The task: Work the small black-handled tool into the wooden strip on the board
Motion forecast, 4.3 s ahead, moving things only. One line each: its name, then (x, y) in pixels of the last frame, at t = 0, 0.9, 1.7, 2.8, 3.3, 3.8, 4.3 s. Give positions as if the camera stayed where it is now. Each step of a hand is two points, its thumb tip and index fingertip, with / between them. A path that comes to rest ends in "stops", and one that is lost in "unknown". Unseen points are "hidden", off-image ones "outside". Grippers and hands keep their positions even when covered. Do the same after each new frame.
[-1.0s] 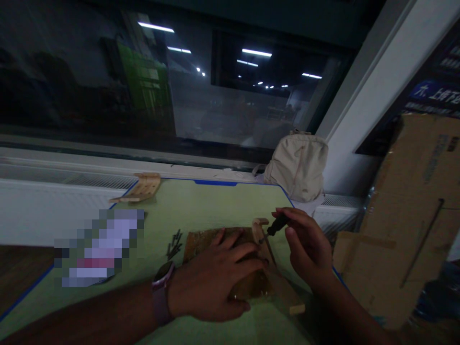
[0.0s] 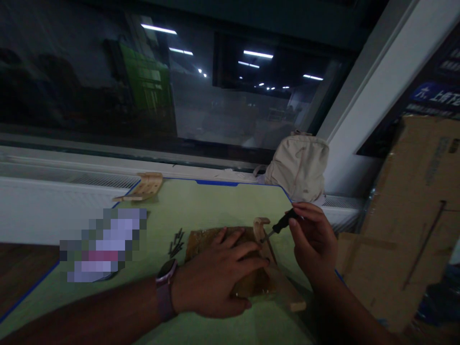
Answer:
right hand: (291, 218)/(294, 213) (288, 226)/(292, 217) (286, 225)/(292, 217) (289, 221)/(285, 208) (299, 222)/(295, 216) (291, 221)/(294, 213) (281, 227)/(291, 218)

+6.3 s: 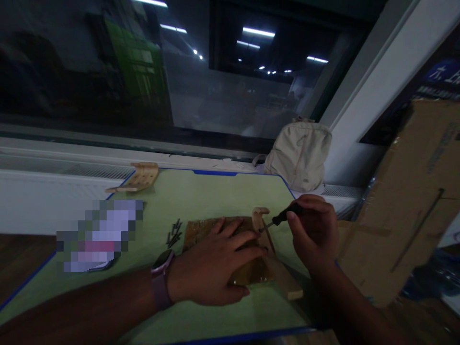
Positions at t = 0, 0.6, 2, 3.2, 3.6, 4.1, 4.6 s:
right hand: (287, 211)/(297, 205) (287, 211)/(299, 204) (289, 212)/(285, 200) (286, 213)/(284, 199) (287, 214)/(283, 201) (281, 214)/(294, 206) (284, 216)/(294, 209)

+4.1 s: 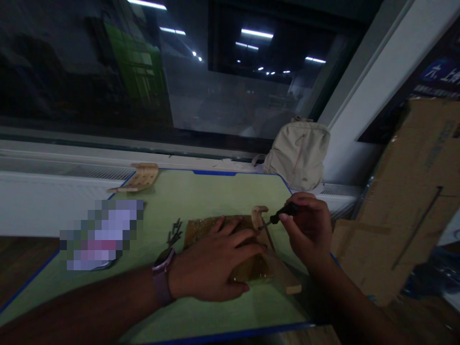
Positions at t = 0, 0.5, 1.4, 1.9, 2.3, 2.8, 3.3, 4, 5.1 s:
right hand: (280, 212)/(292, 204) (283, 214)/(293, 207) (284, 213)/(284, 202) (289, 213)/(282, 198) (282, 212)/(292, 205) (283, 211)/(289, 203) (283, 211)/(290, 202) (280, 214)/(292, 206) (280, 216)/(293, 206)

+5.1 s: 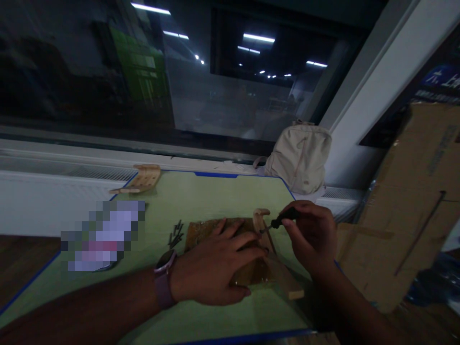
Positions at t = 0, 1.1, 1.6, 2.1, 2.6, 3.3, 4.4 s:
right hand: (282, 219)/(295, 210) (284, 218)/(290, 209) (287, 217)/(288, 210) (286, 218)/(285, 207) (291, 216)/(286, 204) (294, 214)/(288, 202) (285, 219)/(290, 211)

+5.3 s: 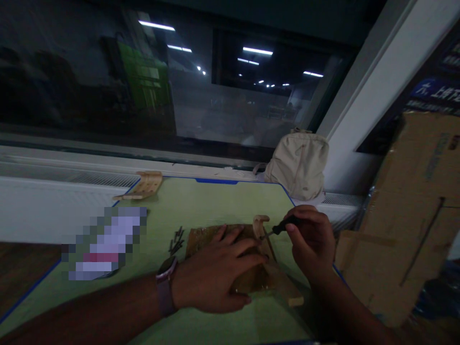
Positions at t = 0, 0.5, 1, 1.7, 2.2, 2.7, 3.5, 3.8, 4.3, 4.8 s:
right hand: (287, 222)/(296, 218) (286, 222)/(297, 218) (286, 221)/(290, 213) (285, 226)/(292, 220) (284, 223)/(289, 216) (287, 227)/(283, 211) (284, 224)/(285, 214) (285, 223)/(289, 215) stops

